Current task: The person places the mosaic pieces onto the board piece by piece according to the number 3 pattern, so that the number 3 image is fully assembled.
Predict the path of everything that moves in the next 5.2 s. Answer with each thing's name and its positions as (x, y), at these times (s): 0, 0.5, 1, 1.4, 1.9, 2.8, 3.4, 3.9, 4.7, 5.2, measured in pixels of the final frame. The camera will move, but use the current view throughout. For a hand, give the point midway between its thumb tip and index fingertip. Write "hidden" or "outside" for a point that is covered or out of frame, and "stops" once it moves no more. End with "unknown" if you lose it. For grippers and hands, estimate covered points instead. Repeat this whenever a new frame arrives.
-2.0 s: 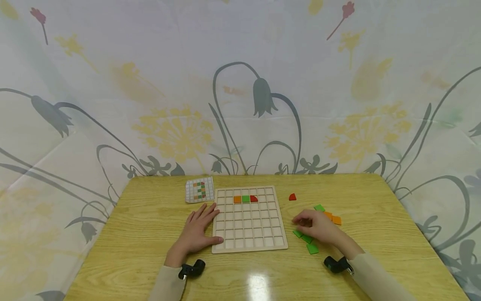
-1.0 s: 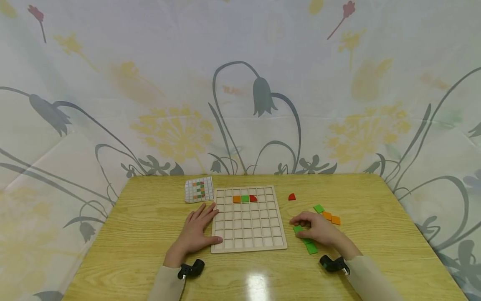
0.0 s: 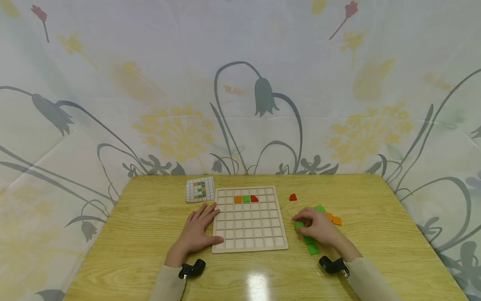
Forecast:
green square mosaic tile: (299, 224) (292, 218) (280, 212) (269, 208) (259, 206) (257, 206) stops
right hand: (296, 224) (290, 217) (277, 212) (266, 209) (255, 205) stops

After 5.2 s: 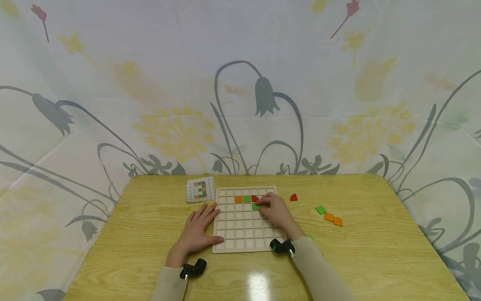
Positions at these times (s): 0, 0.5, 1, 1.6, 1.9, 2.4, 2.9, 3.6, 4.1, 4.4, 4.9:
right hand: (259, 207) (260, 205) (262, 201) (286, 198) (301, 200) (336, 205) (342, 214) (341, 218) stops

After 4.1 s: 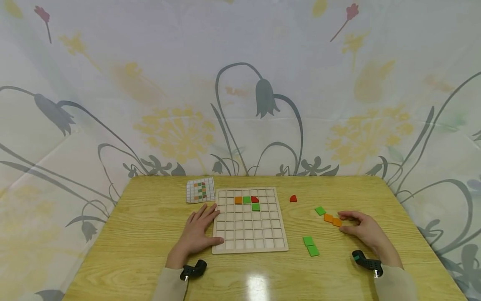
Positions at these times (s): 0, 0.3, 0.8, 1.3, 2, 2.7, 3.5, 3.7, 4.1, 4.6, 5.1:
orange square mosaic tile: (337, 222) (337, 222) (339, 223) (343, 221) (334, 219) (309, 212) (266, 212) (262, 210) (258, 213) stops
right hand: (338, 219) (338, 219) (338, 219) (341, 219) (333, 218) (308, 212) (268, 212) (263, 211) (260, 212) stops

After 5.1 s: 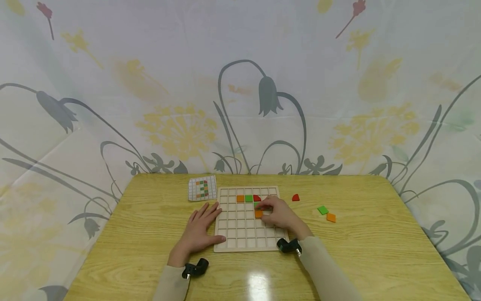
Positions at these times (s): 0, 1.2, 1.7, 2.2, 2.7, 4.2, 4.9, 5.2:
right hand: (260, 213) (260, 214) (260, 214) (263, 211) (278, 210) (304, 235) (306, 232) (311, 234)

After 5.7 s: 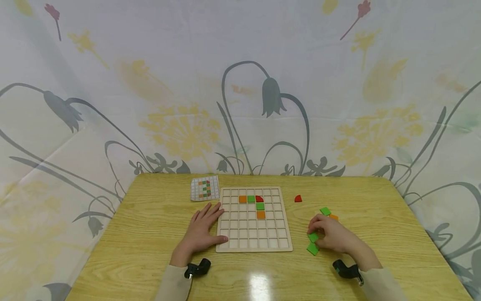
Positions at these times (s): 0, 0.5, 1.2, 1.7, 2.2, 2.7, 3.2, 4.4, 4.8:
green square mosaic tile: (313, 237) (314, 234) (308, 225) (298, 220) (284, 217) (268, 217) (257, 214) (252, 215) (252, 215)
right hand: (313, 238) (311, 233) (306, 223) (296, 220) (282, 218) (267, 217) (257, 213) (251, 215) (252, 215)

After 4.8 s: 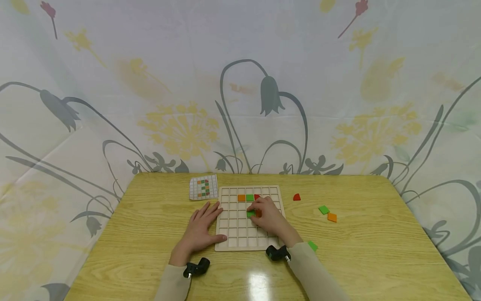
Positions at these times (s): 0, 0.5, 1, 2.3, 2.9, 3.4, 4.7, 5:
right hand: (250, 214) (251, 213) (251, 213) (269, 209) (294, 218) (305, 236) stops

